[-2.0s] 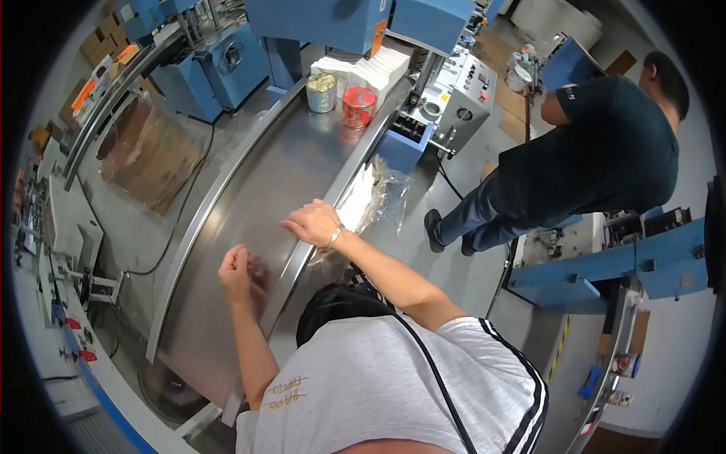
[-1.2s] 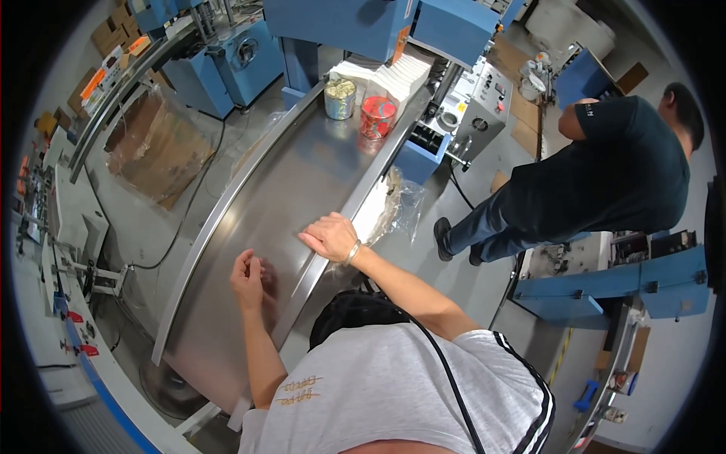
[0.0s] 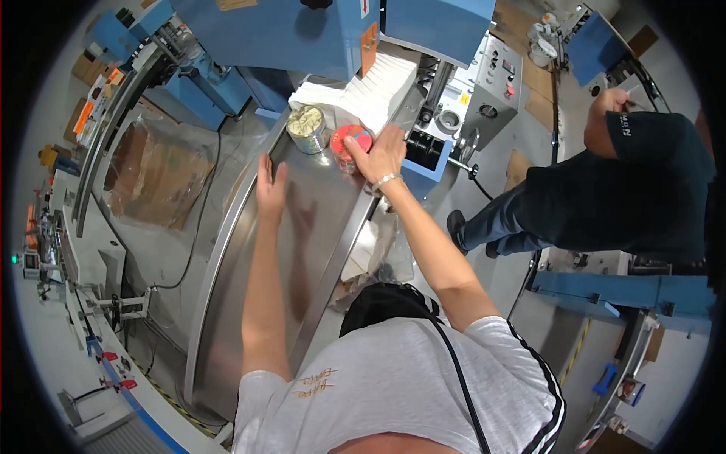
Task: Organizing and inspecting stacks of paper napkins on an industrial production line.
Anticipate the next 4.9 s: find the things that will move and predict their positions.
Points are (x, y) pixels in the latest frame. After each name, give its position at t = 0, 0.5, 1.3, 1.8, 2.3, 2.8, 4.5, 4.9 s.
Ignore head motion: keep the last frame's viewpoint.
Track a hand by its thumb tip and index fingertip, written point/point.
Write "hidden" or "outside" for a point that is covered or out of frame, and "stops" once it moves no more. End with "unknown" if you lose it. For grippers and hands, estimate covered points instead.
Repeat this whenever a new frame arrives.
left hand: (283, 165)/(265, 153) (290, 102)/(286, 101) (270, 134)/(265, 128) (247, 286)/(243, 274) (239, 361)/(237, 354) (228, 360)/(234, 351) (272, 269)/(278, 274) (277, 267)/(277, 270)
right hand: (345, 142)/(389, 125) (350, 149)/(399, 130) (361, 178)/(408, 150) (295, 303)/(292, 280) (279, 327)/(282, 315) (277, 329)/(283, 321) (279, 249)/(292, 221) (289, 264)/(303, 233)

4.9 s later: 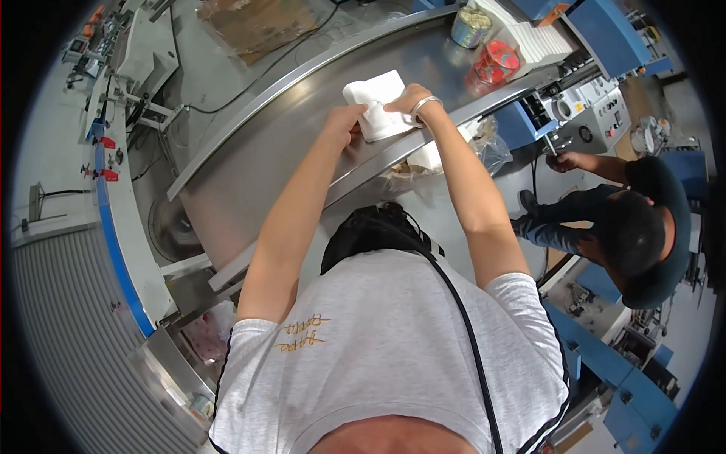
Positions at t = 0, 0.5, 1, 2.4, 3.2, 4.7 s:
white paper napkin stack: (378, 100) (377, 100) (300, 120) (243, 176) (294, 306) (176, 412)
white paper napkin stack: (383, 118) (369, 120) (321, 121) (288, 163) (351, 289) (207, 351)
left hand: (370, 105)/(364, 111) (354, 102)/(351, 105) (266, 109)/(294, 108) (275, 192)/(268, 162) (318, 278)/(310, 251) (198, 361)/(197, 346)
right hand: (384, 109)/(407, 98) (371, 114)/(400, 97) (326, 101)/(323, 107) (311, 176)/(296, 131) (351, 292)/(348, 274) (175, 374)/(171, 377)

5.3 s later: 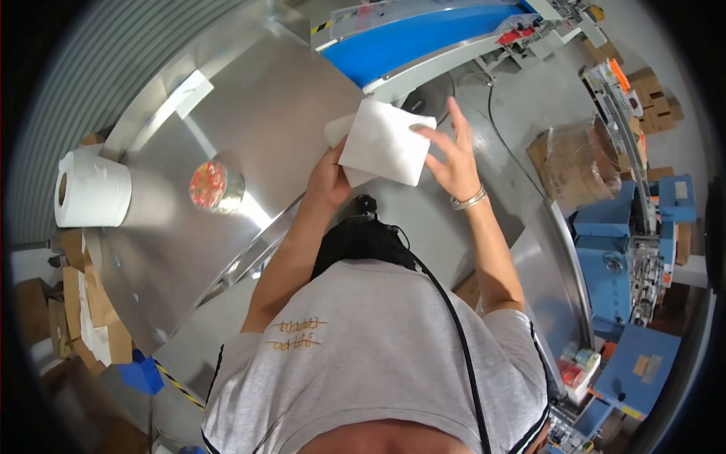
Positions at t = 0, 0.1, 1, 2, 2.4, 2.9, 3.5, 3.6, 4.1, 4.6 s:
white paper napkin stack: (386, 141) (392, 117) (381, 37) outside outside outside hidden hidden hidden hidden
white paper napkin stack: (353, 157) (362, 131) (326, 68) (345, 48) (339, 51) (364, 44) (453, 3) (453, 3) (453, 3) hidden
left hand: (346, 136)/(361, 129) (348, 121)/(361, 116) (276, 136)/(271, 135) (320, 118)/(284, 101) (313, 109)/(289, 106) (331, 74)/(321, 75) (326, 96)/(314, 91) (349, 103)/(336, 91) (372, 115)/(367, 87) (373, 104)/(365, 81)
right hand: (424, 152)/(419, 135) (431, 139)/(420, 126) (382, 50)/(379, 52) (331, 100)/(317, 80) (329, 93)/(317, 77) (348, 60)/(346, 59) (449, 36)/(460, 35) (457, 67)/(462, 67) (401, 204)/(409, 197) (394, 270)/(403, 266)

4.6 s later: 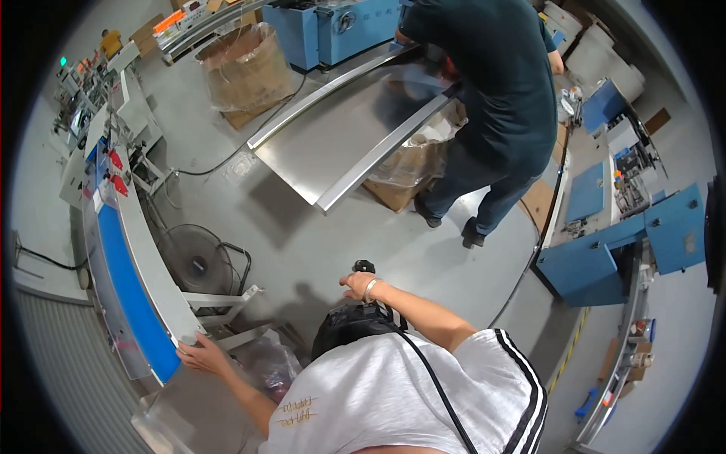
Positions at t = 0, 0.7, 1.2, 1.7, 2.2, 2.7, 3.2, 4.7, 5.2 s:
left hand: (194, 334)/(176, 341) (194, 340)/(177, 350) (200, 350)/(187, 361) (203, 353)/(183, 361) (276, 177)/(265, 162) (302, 169)/(294, 155) (305, 205)/(303, 195) (318, 239)/(317, 222) (318, 239)/(318, 223)
right hand: (344, 297)/(341, 285) (344, 257)/(345, 254) (321, 199)/(324, 178) (309, 207)/(309, 199) (316, 190)/(316, 180) (322, 189)/(326, 178) (318, 196)/(320, 185) stops

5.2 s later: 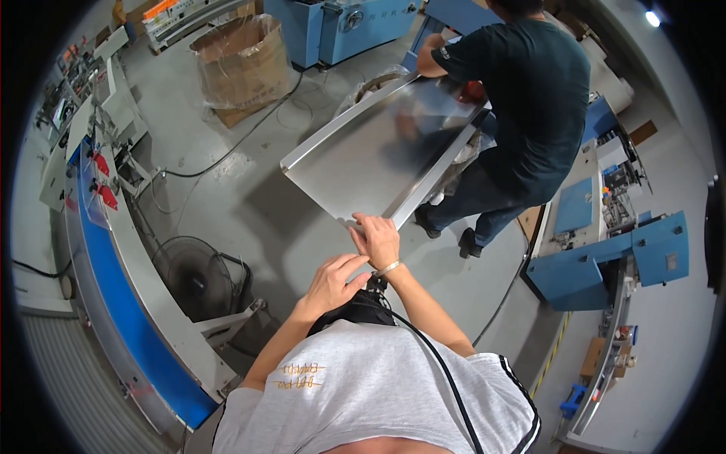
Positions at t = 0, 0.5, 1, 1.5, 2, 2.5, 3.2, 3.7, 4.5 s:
left hand: (367, 276)/(366, 259) (370, 277)/(369, 262) (374, 276)/(374, 264) (375, 276)/(375, 258) (373, 273)/(373, 257) (378, 219)/(372, 205) (367, 214)/(360, 205) (368, 215)/(360, 208) (371, 217)/(364, 210)
right hand: (354, 229)/(357, 217) (355, 229)/(359, 217) (357, 231)/(363, 215) (357, 231)/(366, 215) (350, 232)/(358, 215) (400, 268)/(400, 263) (420, 306)/(422, 306) (416, 301)/(417, 300) (416, 301)/(415, 301)

